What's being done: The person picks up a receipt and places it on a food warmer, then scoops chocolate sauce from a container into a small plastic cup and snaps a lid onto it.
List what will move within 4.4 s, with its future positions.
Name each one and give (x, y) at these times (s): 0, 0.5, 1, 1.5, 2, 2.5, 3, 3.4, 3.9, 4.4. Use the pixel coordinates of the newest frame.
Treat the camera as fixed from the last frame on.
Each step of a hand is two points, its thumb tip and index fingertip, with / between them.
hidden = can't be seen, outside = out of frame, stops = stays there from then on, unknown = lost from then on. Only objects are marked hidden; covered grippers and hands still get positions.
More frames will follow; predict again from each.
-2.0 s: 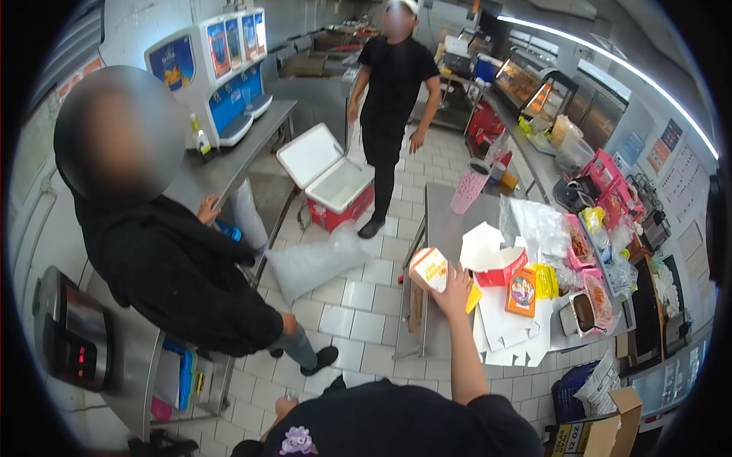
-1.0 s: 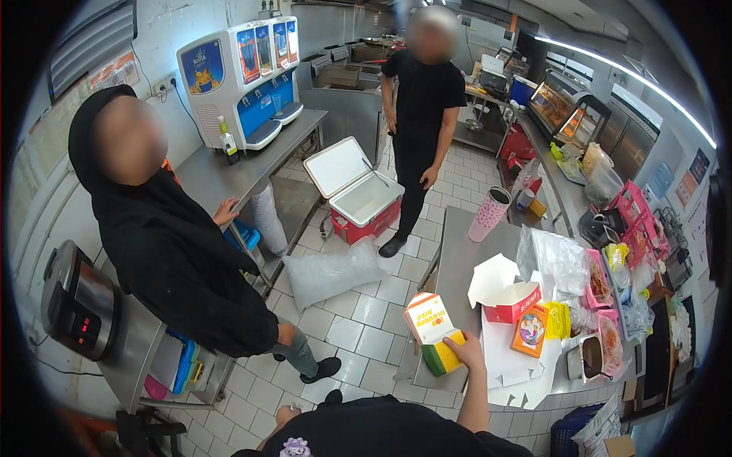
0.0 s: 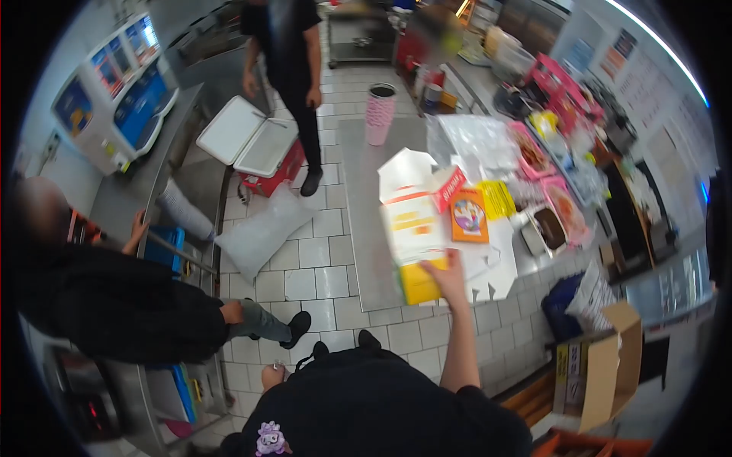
yellow and white food carton: (415, 246) (485, 240) stops
crumpled bundle of clear plastic: (277, 368) (298, 365) (290, 376) hidden hidden hidden (294, 250) (261, 241) hidden hidden
left hand: (285, 366)/(282, 369) (305, 365)/(300, 367) (294, 375)/(291, 375) unknown
right hand: (423, 262)/(443, 253) (491, 239)/(491, 245) (468, 219)/(484, 214) (264, 352)/(264, 346) (251, 359)/(256, 350) (249, 326)/(256, 322) (278, 270)/(281, 270) (295, 196)/(296, 199) (307, 129)/(308, 128) (329, 123)/(338, 116)

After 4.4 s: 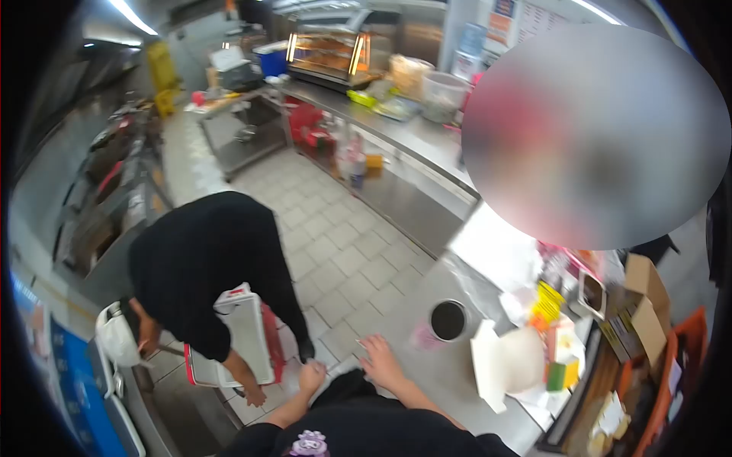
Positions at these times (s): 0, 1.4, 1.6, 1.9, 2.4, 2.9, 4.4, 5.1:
white paper receipt: hidden hidden (382, 218) (360, 151) (346, 85) (346, 15) hidden hidden
crumpled bundle of clear plastic: hidden hidden hidden hidden (335, 100) (330, 49) (317, 82) (329, 104)
left hand: (321, 368)/(318, 368) (382, 246)/(381, 243) (387, 209)/(386, 211) (359, 149)/(362, 152) (339, 100)/(343, 102) (331, 49)/(334, 48) (321, 81)/(323, 83) (326, 105)/(330, 110)
right hand: (359, 361)/(362, 344) (391, 279)/(393, 282) (386, 254)/(389, 264) (368, 147)/(366, 155) (352, 72)/(352, 72) (346, 13)/(347, 12) (358, 16)/(363, 16) (323, 103)/(326, 105)

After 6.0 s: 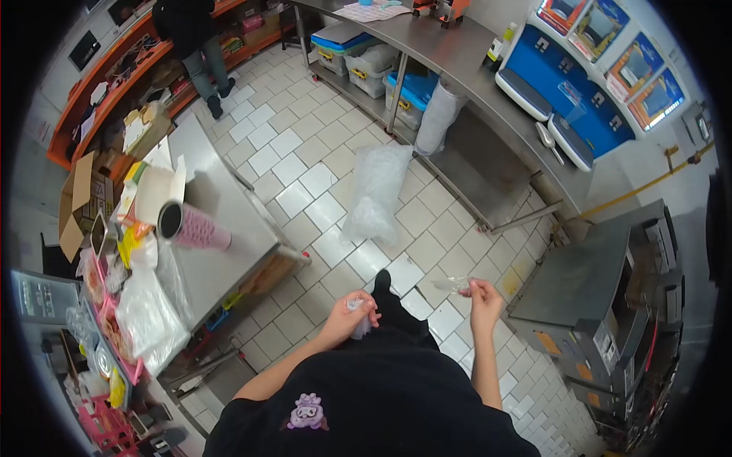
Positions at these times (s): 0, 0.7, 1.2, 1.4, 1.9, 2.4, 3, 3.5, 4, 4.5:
small clear plastic sauce cup: (452, 284) (319, 118) (262, 56) (248, 41) hidden hidden (138, 80) (128, 96) (141, 105) (152, 114)
crumpled bundle of clear plastic: (360, 318) hidden hidden hidden hidden hidden hidden hidden (174, 100) (189, 111)
left hand: (374, 303)/(374, 307) (357, 126)/(367, 130) (292, 59)/(299, 59) (270, 46)/(274, 47) (223, 42)/(228, 43) (184, 71)/(188, 71) (168, 84)/(172, 85) (137, 84)/(139, 85) (168, 103)/(171, 112) (187, 108)/(192, 118)
right hand: (468, 284)/(465, 284) (347, 123)/(340, 113) (281, 59)/(284, 57) (257, 44)/(253, 40) (223, 41)/(216, 48) (170, 59)/(164, 67) (147, 70)/(143, 78) (129, 89)/(129, 91) (137, 103)/(137, 105) (147, 112)/(147, 114)

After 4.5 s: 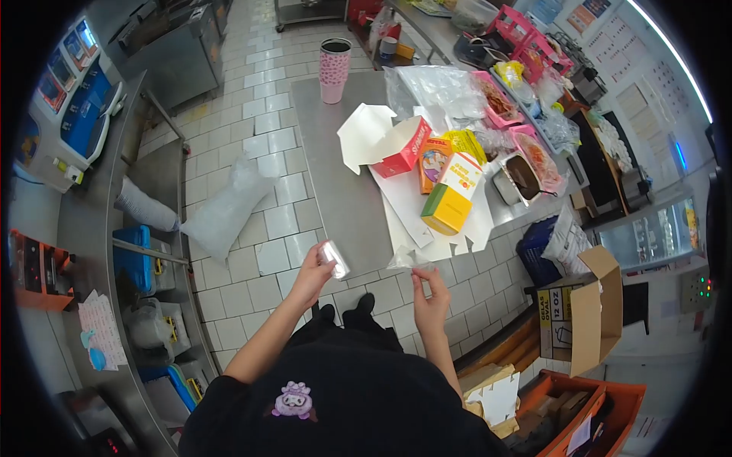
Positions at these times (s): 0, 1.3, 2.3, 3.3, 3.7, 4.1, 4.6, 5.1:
small black ladle: hidden (542, 191) (542, 191) (542, 191) (532, 185) (521, 188) (522, 191) (538, 188)
small clear plastic sauce cup: (403, 262) hidden hidden (552, 197) (528, 184) (517, 184) (523, 182) (533, 174)
crumpled bundle of clear plastic: (334, 259) hidden (481, 258) (546, 202) (521, 188) (512, 192) (518, 190) (527, 180)
left hand: (335, 263)/(329, 241) (434, 251)/(440, 243) (491, 259)/(489, 258) (553, 211)/(552, 193) (532, 194)/(526, 178) (523, 192)/(513, 178) (528, 191)/(518, 174) (537, 183)/(530, 167)
right hand: (418, 277)/(417, 273) (433, 255)/(428, 241) (496, 247)/(494, 226) (557, 206)/(555, 199) (550, 180)/(551, 179) (541, 188)/(543, 187) (544, 198)/(543, 198) (560, 195)/(559, 195)

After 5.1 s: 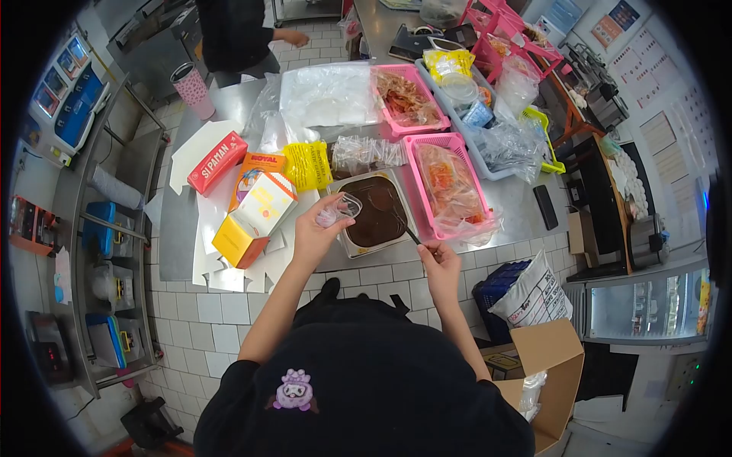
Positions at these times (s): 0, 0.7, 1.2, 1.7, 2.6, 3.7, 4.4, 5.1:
small black ladle: (406, 228) (392, 209) (391, 209) (391, 202) hidden hidden (407, 247) (407, 247)
small clear plastic sauce cup: (348, 207) (358, 200) (356, 200) (355, 194) (348, 236) (362, 230) (363, 136) hidden
crumpled bundle of clear plastic: (327, 217) (338, 209) (334, 209) (335, 206) (309, 235) (319, 236) (316, 285) (321, 263)
left hand: (353, 224)/(345, 196) (365, 216)/(351, 187) (363, 215)/(349, 186) (362, 209)/(350, 181) (333, 228)/(339, 219) (340, 221)/(338, 224) (321, 259)/(323, 265) (333, 247)/(330, 239)
right hand: (421, 247)/(422, 247) (431, 237)/(435, 231) (417, 236)/(421, 233) (412, 233)/(411, 233) (364, 236)/(364, 228) (378, 213)/(387, 211) (371, 134)/(373, 132) (356, 237)/(348, 245)

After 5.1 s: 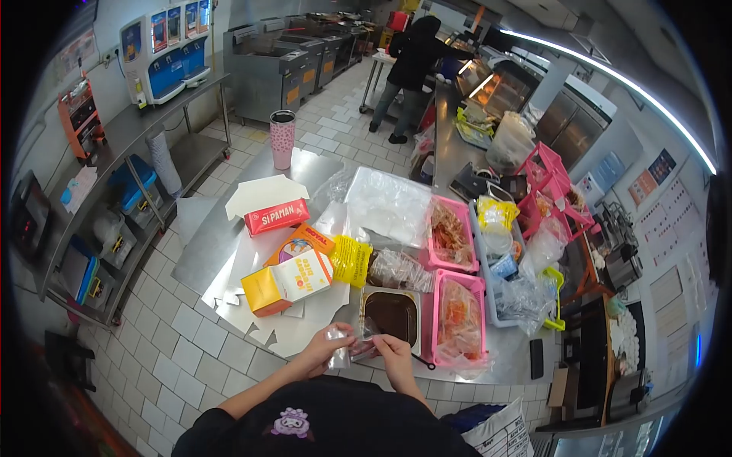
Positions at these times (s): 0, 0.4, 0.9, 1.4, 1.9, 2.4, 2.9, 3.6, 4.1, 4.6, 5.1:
small black ladle: (419, 359) (419, 359) (419, 359) (419, 359) (419, 359) (419, 359) (419, 359) (419, 359) (397, 342) (390, 329) (399, 352)
small clear plastic sauce cup: (361, 347) (344, 334) (345, 343) (352, 339) (353, 341) (363, 335) (371, 340) (375, 352) (339, 330) (331, 326) (351, 322)
crumpled bundle of clear plastic: (337, 346) (323, 338) (323, 338) (325, 338) (341, 343) (336, 328) (339, 333) (353, 348) (321, 330) (313, 329) (335, 323)
left hand: (354, 338)/(353, 331) (335, 323)/(342, 323) (345, 339)/(349, 337) (347, 341)/(343, 331) (352, 347)/(345, 341) (350, 340)/(349, 333) (347, 339)/(348, 331) (363, 362)/(372, 341) (339, 345)/(342, 325) (333, 340)/(333, 318) (352, 332)/(356, 314)
right hand: (377, 338)/(367, 342) (364, 339)/(364, 329) (355, 345)/(357, 336) (358, 342)/(362, 342) (354, 347)/(360, 348) (369, 340)/(368, 338) (389, 339)/(383, 337) (368, 360)/(366, 352) (412, 355)/(418, 354) (400, 340)/(403, 343) (410, 368)/(412, 371)

